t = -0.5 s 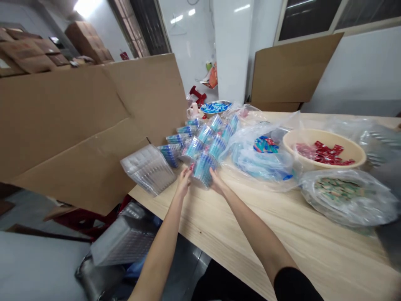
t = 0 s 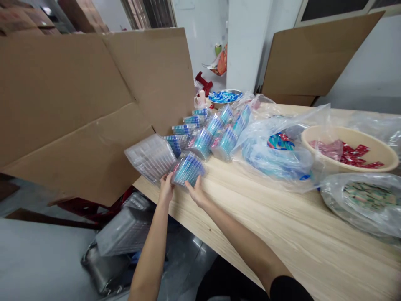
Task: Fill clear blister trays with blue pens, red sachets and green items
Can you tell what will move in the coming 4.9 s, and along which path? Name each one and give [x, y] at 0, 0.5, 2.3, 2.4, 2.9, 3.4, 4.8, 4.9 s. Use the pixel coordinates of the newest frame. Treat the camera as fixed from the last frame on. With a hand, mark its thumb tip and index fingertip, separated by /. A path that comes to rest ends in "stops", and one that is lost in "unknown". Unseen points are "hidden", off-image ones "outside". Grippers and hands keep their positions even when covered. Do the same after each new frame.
stack of filled blister trays: [188, 171] [186, 165] [186, 165] [186, 165] [186, 165] [193, 165] [178, 163] [178, 163]
tall stack of empty clear trays: [152, 159] [152, 159] [137, 180] [137, 181] [142, 174] [137, 168] stops
right hand: [184, 180]/[199, 174] [185, 176]/[196, 167] [223, 219]/[219, 212] [222, 220]/[218, 213] [223, 215]/[219, 209] [204, 170]/[203, 159] [185, 184]/[189, 171] [183, 185]/[186, 171]

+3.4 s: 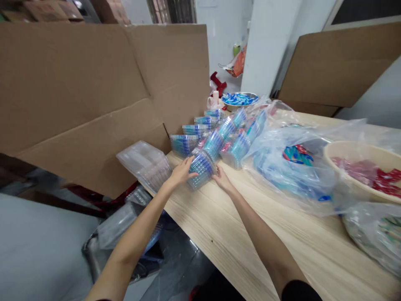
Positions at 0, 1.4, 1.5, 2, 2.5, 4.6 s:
stack of filled blister trays: [200, 169] [186, 166] [186, 165] [180, 158] [176, 161] [176, 161]
left hand: [196, 175]/[194, 157] [180, 170]/[182, 156] [182, 172]/[183, 155] [175, 154]/[173, 150] [201, 189]/[214, 190] [228, 245]/[231, 235]
right hand: [211, 176]/[212, 164] [190, 188]/[196, 175] [188, 188]/[192, 174] [180, 186]/[181, 170] [198, 196]/[196, 184] unknown

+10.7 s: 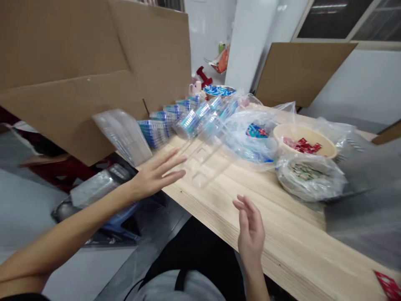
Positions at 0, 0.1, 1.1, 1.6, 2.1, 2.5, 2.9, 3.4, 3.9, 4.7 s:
short stack of empty clear trays: hidden hidden hidden [117, 111] [216, 197] [219, 204] [219, 204] [214, 205] [222, 209] [225, 210]
single clear blister tray: [206, 163] [210, 170] [255, 206] stops
left hand: [173, 173]/[186, 174] [178, 180]/[192, 182] [123, 130]/[113, 131] [111, 115]/[101, 112] [183, 203]/[190, 192] [199, 220]/[206, 207] [210, 220]/[208, 226] [206, 215]/[205, 210] [209, 230]/[213, 230] [183, 201]/[188, 200]
right hand: [242, 211]/[244, 198] [241, 203]/[245, 187] [255, 231]/[261, 221] [250, 235]/[252, 226] [234, 216]/[225, 203] [226, 217]/[232, 214] [217, 217]/[228, 210] [212, 234]/[217, 231] [213, 231]/[216, 213] [224, 230]/[228, 213]

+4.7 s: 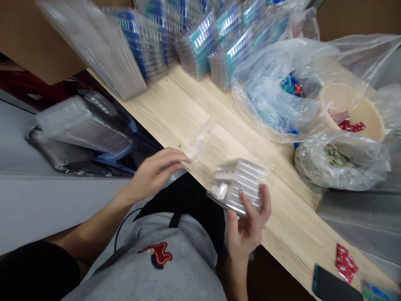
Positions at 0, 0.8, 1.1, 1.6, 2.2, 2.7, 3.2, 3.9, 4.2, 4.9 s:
short stack of empty clear trays: [238, 186] [240, 187] [236, 186] [230, 181] [232, 176] [242, 179] [238, 179] [232, 186] [241, 222] [291, 233]
single clear blister tray: [260, 171] [260, 171] [260, 171] [260, 171] [260, 171] [260, 171] [260, 171] [260, 171] [257, 183] [232, 173]
single clear blister tray: [200, 140] [198, 115] stops
single clear blister tray: hidden hidden hidden hidden hidden [195, 154] [207, 115] [216, 100] stops
left hand: [184, 164]/[190, 162] [218, 205]/[221, 205] [214, 201]/[215, 202] [208, 196]/[207, 197] [209, 191]/[211, 194] [177, 158]/[180, 157] [206, 124]/[206, 128] [236, 132]/[239, 133] [250, 185]/[257, 182] [234, 165]/[231, 167]
right hand: [230, 207]/[244, 194] [225, 207]/[239, 194] [224, 209]/[232, 194] [217, 205]/[224, 189] [221, 200]/[224, 184] [236, 200]/[241, 186] [231, 198]/[236, 185] [212, 206]/[219, 197] [223, 234]/[231, 237] [266, 223]/[300, 247]

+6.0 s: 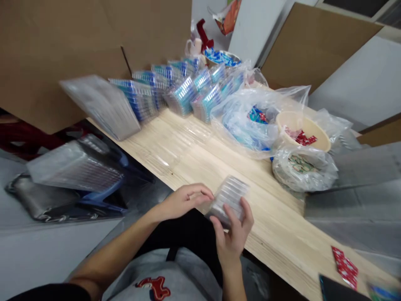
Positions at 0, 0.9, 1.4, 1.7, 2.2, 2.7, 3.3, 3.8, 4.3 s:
short stack of empty clear trays: [229, 201] [236, 214] [258, 225] [251, 228] [249, 218] [268, 230] [259, 222] [252, 222] [244, 223]
single clear blister tray: hidden hidden [220, 171] [228, 153] [229, 156] stops
single clear blister tray: hidden hidden hidden hidden hidden [215, 176] [213, 167] stops
left hand: [205, 193]/[208, 194] [226, 229]/[224, 226] [219, 181]/[219, 181] [233, 172]/[237, 171] [234, 228]/[233, 226] [210, 193]/[210, 192] [238, 230]/[240, 228] [231, 231]/[231, 232] [234, 231]/[234, 230]
right hand: [219, 215]/[226, 206] [229, 232]/[241, 224] [270, 229]/[281, 229] [258, 234]/[266, 231] [240, 231]/[248, 227] [263, 238]/[273, 239] [245, 233]/[252, 232] [238, 238]/[244, 236] [243, 237]/[250, 231]

